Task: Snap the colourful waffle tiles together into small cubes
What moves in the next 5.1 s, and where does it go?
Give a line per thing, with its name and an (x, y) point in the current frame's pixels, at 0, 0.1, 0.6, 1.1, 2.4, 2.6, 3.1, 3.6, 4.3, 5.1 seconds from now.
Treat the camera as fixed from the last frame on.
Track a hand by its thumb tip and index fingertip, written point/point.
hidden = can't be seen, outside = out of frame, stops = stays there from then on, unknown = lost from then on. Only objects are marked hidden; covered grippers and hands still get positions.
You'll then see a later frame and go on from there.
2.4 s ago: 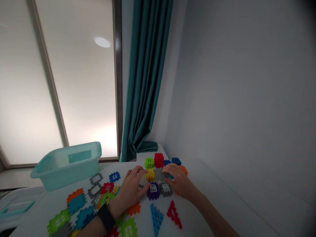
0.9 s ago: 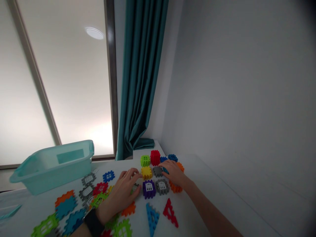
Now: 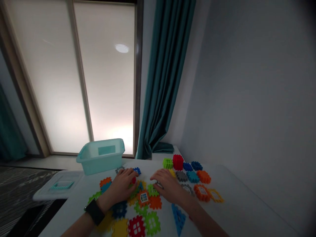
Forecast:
light blue solid square waffle tile: (106, 188) (106, 188) (106, 188) (106, 188) (107, 188) (109, 186) (125, 190) (130, 189) (131, 185) (127, 189)
left hand: (135, 183)/(139, 180) (130, 185)/(134, 181) (114, 184)/(118, 181) (109, 187)/(113, 185) (104, 198)/(108, 185) (105, 195)/(109, 183) (119, 201)/(127, 184) (123, 200)/(128, 183) (121, 192)/(125, 185) (118, 187)/(125, 182)
right hand: (155, 185)/(150, 183) (150, 186)/(145, 184) (142, 192)/(138, 192) (134, 187)/(131, 186) (134, 191)/(131, 190) (134, 191)/(130, 187) (131, 202)/(127, 183) (135, 199)/(131, 184) (133, 196)/(133, 183) (135, 194)/(129, 190)

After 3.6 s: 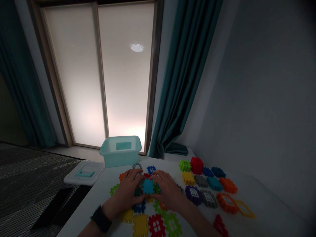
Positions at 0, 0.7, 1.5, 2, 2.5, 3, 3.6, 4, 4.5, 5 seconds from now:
left hand: (142, 196)/(147, 180) (141, 188)/(144, 181) (138, 182)/(144, 179) (141, 190)/(143, 176) (142, 191)/(144, 177) (145, 192)/(147, 176) (143, 195)/(148, 179) (144, 192)/(147, 182) stops
right hand: (154, 197)/(150, 182) (152, 193)/(152, 180) (154, 192)/(149, 187) (154, 190)/(149, 185) (153, 189)/(150, 186) (156, 179)/(157, 183) (154, 179)/(157, 186) (155, 181)/(155, 185) (153, 189)/(149, 184) (152, 193)/(148, 181)

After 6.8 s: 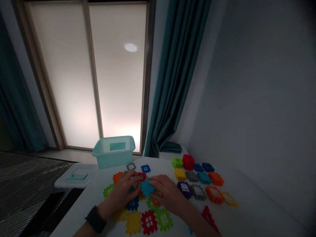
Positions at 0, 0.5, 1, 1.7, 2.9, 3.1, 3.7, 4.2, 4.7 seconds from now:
light blue solid square waffle tile: (147, 187) (163, 184) (182, 186) (202, 179) (205, 175) stops
left hand: (138, 187)/(143, 182) (155, 187)/(156, 184) (175, 193)/(177, 179) (192, 188)/(194, 175) (187, 184)/(192, 181) (187, 184)/(192, 181) (184, 184)/(189, 180) (155, 182)/(160, 178) (131, 191)/(134, 185)
right hand: (151, 196)/(148, 187) (167, 194)/(163, 183) (186, 195)/(179, 181) (206, 190)/(201, 178) (210, 183)/(204, 170) (210, 183)/(204, 170) (204, 181)/(198, 173) (182, 180)/(177, 174) (157, 187)/(151, 182)

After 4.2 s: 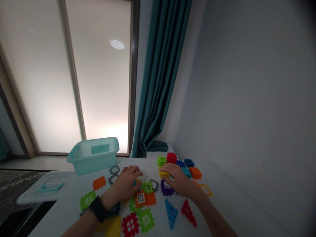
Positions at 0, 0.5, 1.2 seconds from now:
left hand: (138, 183)/(143, 178) (112, 196)/(116, 189) unknown
right hand: (164, 178)/(160, 172) (139, 188)/(134, 184) (134, 198)/(127, 196)

